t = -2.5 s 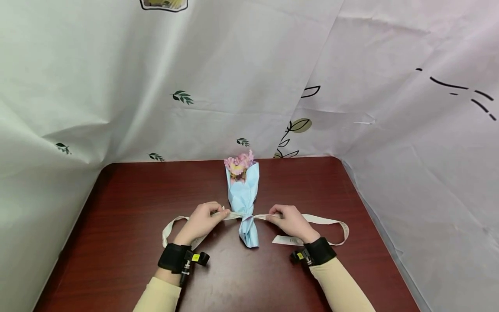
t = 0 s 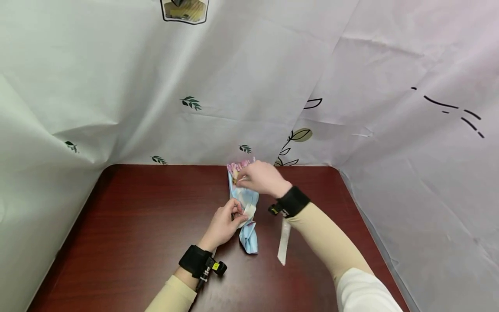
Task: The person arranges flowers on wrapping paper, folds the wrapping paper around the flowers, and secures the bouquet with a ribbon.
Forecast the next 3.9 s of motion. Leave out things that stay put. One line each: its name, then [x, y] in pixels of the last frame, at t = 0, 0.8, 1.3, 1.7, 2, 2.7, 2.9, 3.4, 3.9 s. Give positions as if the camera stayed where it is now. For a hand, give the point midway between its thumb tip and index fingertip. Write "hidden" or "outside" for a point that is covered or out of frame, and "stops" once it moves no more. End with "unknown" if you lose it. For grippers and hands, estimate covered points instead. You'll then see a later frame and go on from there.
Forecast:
cream ribbon: [247, 214] [246, 214] [244, 214] [238, 217] [239, 217] [236, 216] [236, 219] [234, 220] [230, 218]
left hand: [245, 217] [245, 216] [242, 214] [223, 203] [222, 204] [221, 218] [224, 220] [224, 203] [189, 193]
right hand: [237, 186] [249, 212] [249, 210] [248, 209] [249, 210] [247, 206] [248, 207] [249, 205] [254, 200]

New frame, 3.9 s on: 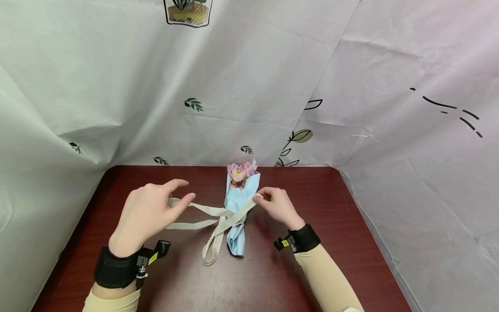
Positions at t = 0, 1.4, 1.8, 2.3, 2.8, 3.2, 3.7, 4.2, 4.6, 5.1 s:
left hand: [192, 193] [239, 218] [235, 214] [237, 205] [236, 204] [234, 202] [233, 201] [233, 201] [237, 202] [239, 203]
right hand: [255, 200] [241, 197] [242, 199] [237, 202] [231, 228] [235, 223] [239, 209] [244, 217] [241, 218] [239, 216]

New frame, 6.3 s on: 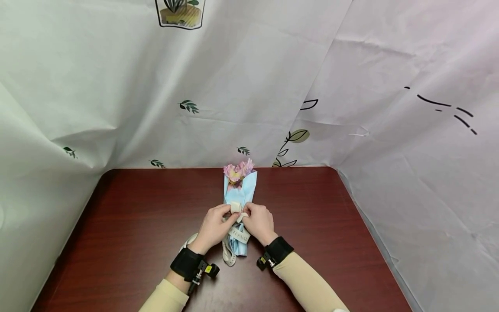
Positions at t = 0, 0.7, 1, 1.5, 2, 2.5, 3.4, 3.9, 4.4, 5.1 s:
left hand: [234, 220] [238, 218] [242, 218] [241, 203] [242, 213] [237, 214] [240, 206] [237, 204] [244, 207] [244, 206]
right hand: [248, 218] [250, 210] [241, 209] [248, 209] [248, 209] [257, 201] [260, 199] [258, 200] [249, 204] [247, 232]

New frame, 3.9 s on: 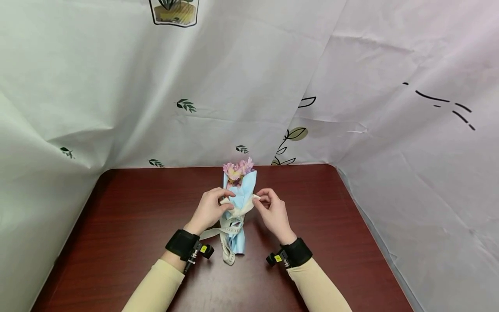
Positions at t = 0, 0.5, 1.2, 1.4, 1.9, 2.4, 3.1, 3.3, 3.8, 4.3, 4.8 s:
cream ribbon: [235, 219] [236, 219] [236, 219] [235, 219] [237, 220] [237, 219] [237, 219] [236, 219] [235, 219] [241, 215] [249, 216]
left hand: [235, 203] [243, 206] [242, 204] [241, 204] [241, 205] [240, 205] [241, 207] [240, 208] [225, 208] [231, 208] [223, 210]
right hand: [256, 199] [247, 203] [246, 230] [244, 233] [251, 225] [257, 217] [251, 207] [239, 207] [252, 204] [270, 204] [287, 206]

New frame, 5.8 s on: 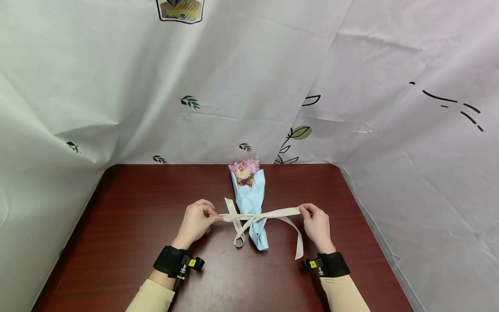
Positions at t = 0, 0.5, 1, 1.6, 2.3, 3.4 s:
cream ribbon: [254, 217] [255, 219] [259, 215] [262, 219] [265, 222] [265, 222]
left hand: [220, 221] [218, 214] [216, 220] [214, 222] [209, 222] [233, 214]
right hand: [301, 210] [295, 214] [303, 215] [307, 222] [313, 225] [285, 217]

